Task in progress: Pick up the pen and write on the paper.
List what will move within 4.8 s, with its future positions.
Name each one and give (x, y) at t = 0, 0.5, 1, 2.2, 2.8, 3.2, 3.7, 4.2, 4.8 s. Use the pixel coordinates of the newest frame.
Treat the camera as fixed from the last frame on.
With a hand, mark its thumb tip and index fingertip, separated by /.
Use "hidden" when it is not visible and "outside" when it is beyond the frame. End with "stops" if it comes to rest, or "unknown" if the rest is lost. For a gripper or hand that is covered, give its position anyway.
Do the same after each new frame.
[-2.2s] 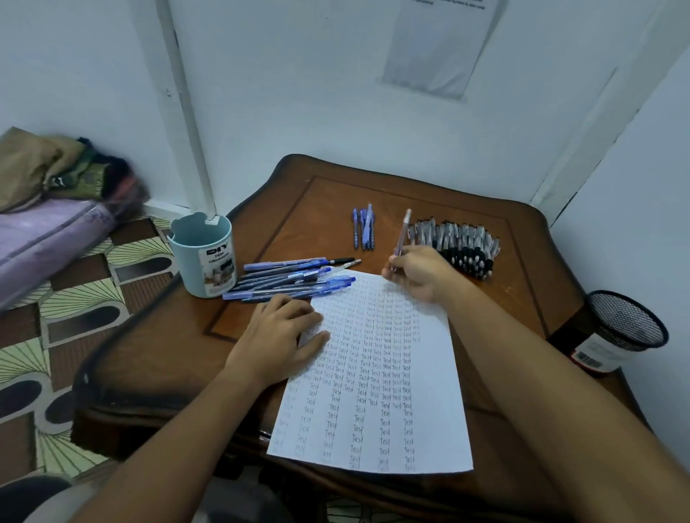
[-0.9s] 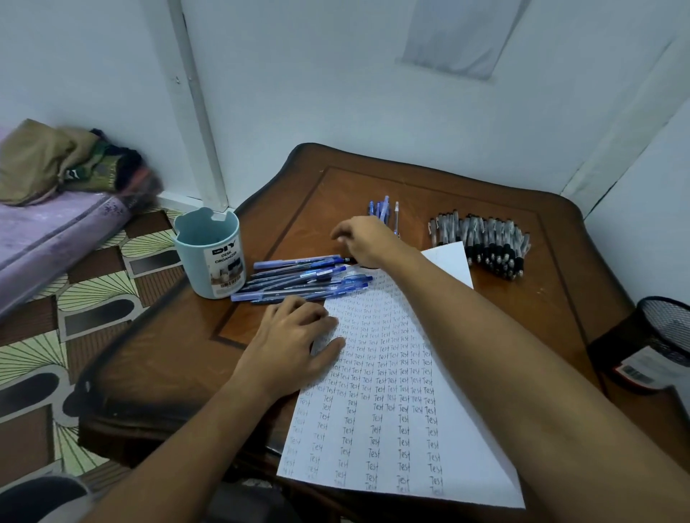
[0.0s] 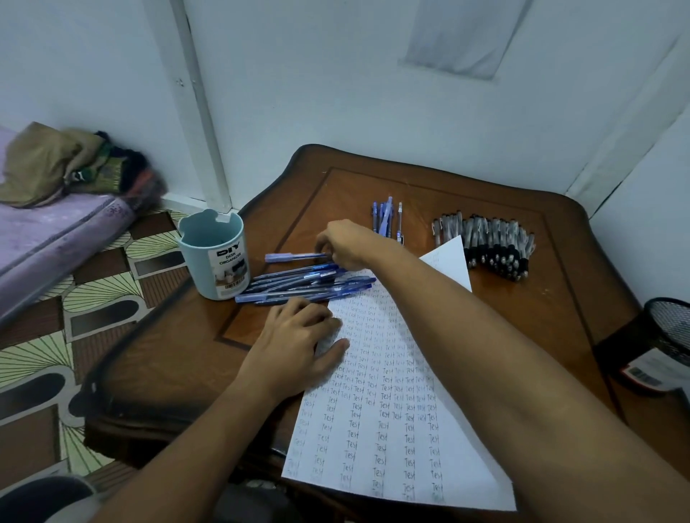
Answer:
light blue capped pen: (305, 257) (381, 227) (439, 290) (507, 331) (501, 352) (504, 354) (503, 354) (513, 355) (516, 335)
left hand: (347, 342)/(340, 326) (351, 345)/(337, 327) (358, 360)/(350, 338) (359, 360)/(350, 333) (358, 360)/(350, 333) (358, 359)/(350, 333) (359, 360)/(351, 334) (358, 359)/(351, 333) (358, 353)/(352, 332)
right hand: (335, 251)/(320, 250) (390, 247)/(379, 249) (437, 292)/(422, 296) (465, 336)/(454, 336) (454, 354)/(466, 346) (453, 353)/(466, 348) (455, 353)/(466, 346) (460, 352)/(473, 346) (474, 317)/(466, 316)

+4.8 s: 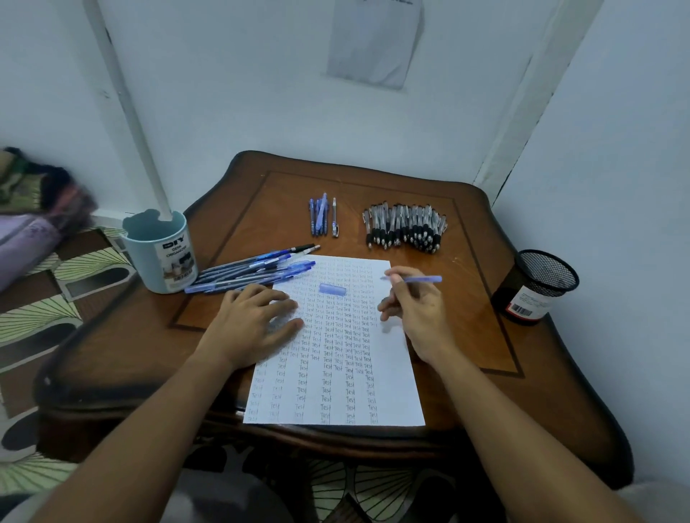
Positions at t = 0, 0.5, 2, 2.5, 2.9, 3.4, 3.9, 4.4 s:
light blue capped pen: (413, 279) (337, 292) (329, 302) (313, 310) (327, 291) (355, 232) (342, 209) (329, 210)
light blue pen cap: (332, 289) (332, 289) (295, 303) (290, 311) hidden hidden hidden hidden
left hand: (300, 319)/(296, 307) (292, 313)/(291, 291) (293, 312)/(291, 305) (287, 319)/(287, 312) (293, 310)/(288, 307) (290, 307)/(286, 308) (291, 311)/(287, 310) (285, 311)/(292, 307)
right hand: (391, 278)/(385, 278) (329, 300)/(327, 289) (345, 303)/(333, 296) (322, 310)/(316, 305) (341, 294)/(340, 279) (346, 232)/(345, 228) (339, 220)/(344, 220) (330, 212)/(336, 218)

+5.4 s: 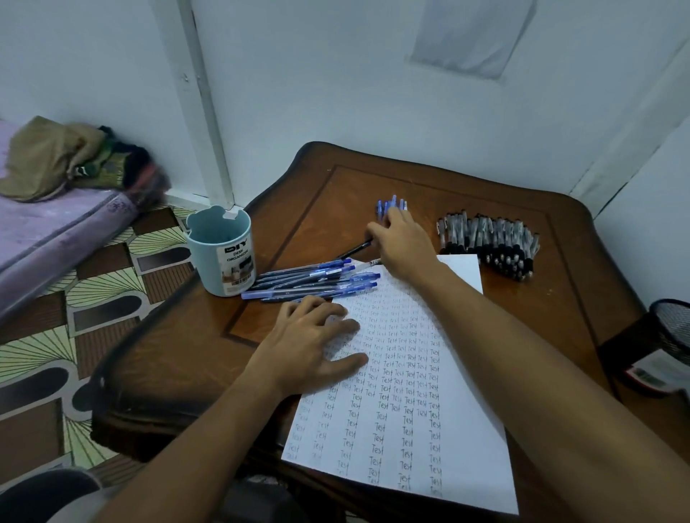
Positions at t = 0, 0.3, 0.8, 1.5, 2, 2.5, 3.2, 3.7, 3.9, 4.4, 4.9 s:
black pen: (368, 243) (394, 233) (437, 311) (496, 346) (499, 351) (499, 350) (501, 352) (503, 350) (506, 349) (476, 323) (337, 274)
left hand: (366, 355)/(361, 326) (366, 356)/(362, 329) (367, 361)/(360, 324) (369, 361)/(359, 328) (367, 362)/(357, 326) (367, 361)/(358, 327) (368, 362)/(359, 327) (367, 360)/(357, 326) (367, 362)/(356, 327) (364, 359)/(347, 319) (260, 307)/(261, 296)
right hand: (371, 236)/(369, 227) (411, 228)/(398, 224) (434, 303)/(452, 286) (461, 349)/(479, 340) (456, 358)/(481, 345) (456, 357)/(479, 345) (458, 358)/(481, 346) (461, 356)/(484, 345) (465, 354)/(487, 343) (440, 330)/(461, 316) (332, 294)/(331, 277)

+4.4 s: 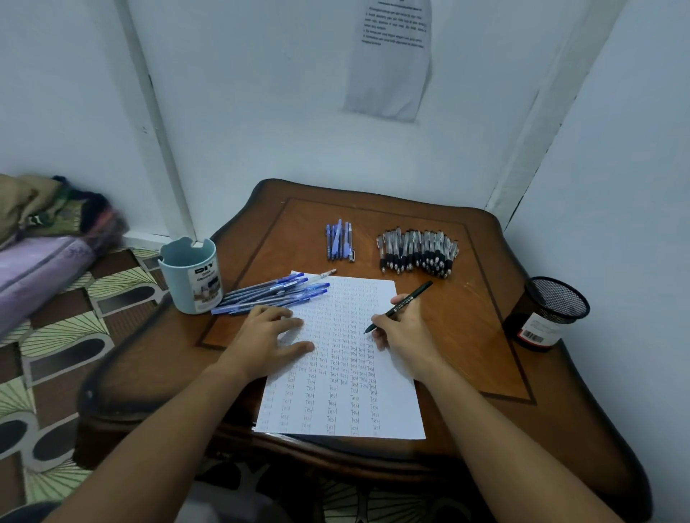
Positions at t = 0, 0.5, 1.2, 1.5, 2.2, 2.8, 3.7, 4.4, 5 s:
black pen: (399, 306) (287, 278) outside outside outside hidden hidden hidden hidden
white pen with dark grip: (312, 279) (312, 279) (312, 279) (312, 279) (312, 279) (312, 279) (312, 279) (317, 285) (349, 279)
white paper with handwriting: (343, 350) (343, 350) (343, 350) (343, 350) (343, 350) (329, 333) (352, 333) (337, 348) (340, 347)
left hand: (314, 344)/(302, 322) (226, 314)/(227, 307) outside outside outside (209, 335)/(215, 333) (310, 328)/(302, 317) (307, 340)/(301, 329) (302, 343)/(299, 336)
right hand: (376, 318)/(390, 304) (285, 297)/(284, 285) outside outside (73, 360)/(70, 356) (309, 311)/(307, 301) (363, 323)/(367, 320) (349, 283)/(330, 269) (371, 269)/(370, 267)

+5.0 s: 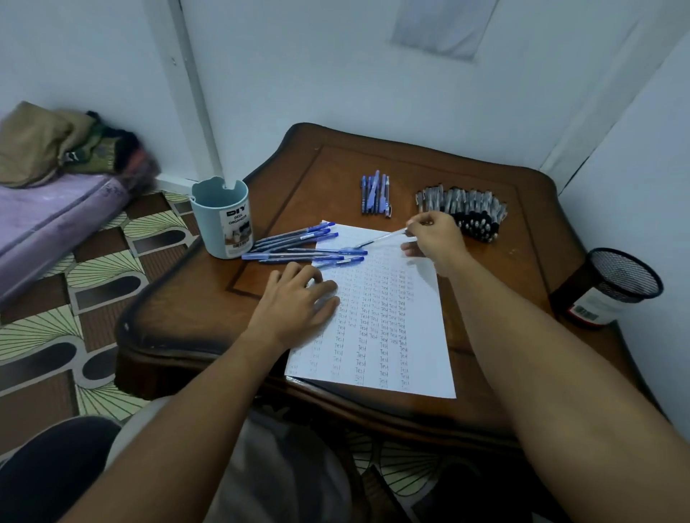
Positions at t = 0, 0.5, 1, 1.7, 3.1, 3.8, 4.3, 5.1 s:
white pen with dark grip: (389, 235) (436, 262) (438, 284) (462, 286) (463, 289) (460, 284) (387, 237) (4, 436)
left hand: (337, 298)/(333, 290) (342, 304)/(340, 295) (345, 305)/(341, 294) (345, 306)/(342, 292) (344, 307)/(341, 293) (344, 299)/(340, 278) (282, 276)/(278, 270) outside
right hand: (413, 226)/(412, 224) (445, 251)/(442, 252) (452, 257)/(444, 266) (425, 295)/(439, 287) (426, 298)/(440, 289) (423, 291)/(434, 280) (371, 234)/(366, 244) (14, 440)/(24, 429)

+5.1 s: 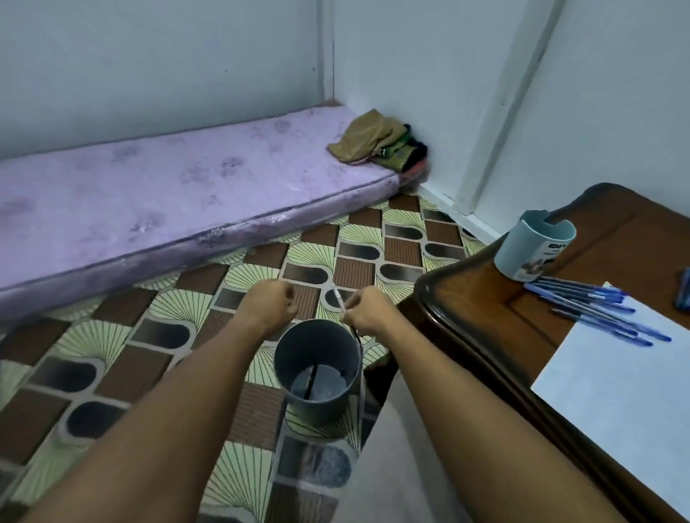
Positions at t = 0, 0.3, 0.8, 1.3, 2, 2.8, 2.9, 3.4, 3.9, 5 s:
white pen with dark grip: (345, 314) (324, 351) hidden hidden hidden hidden hidden hidden hidden hidden
left hand: (294, 298)/(289, 298) (281, 316)/(279, 310) (416, 274)/(411, 278) (579, 294)/(578, 295) (570, 279)/(561, 282) (689, 344)/outside outside (636, 354)/(633, 348) (610, 363)/(599, 363) (613, 370)/(601, 362)
right hand: (341, 319)/(343, 316) (328, 334)/(337, 330) (578, 251)/(572, 243) (676, 356)/(675, 362) outside outside outside outside outside outside

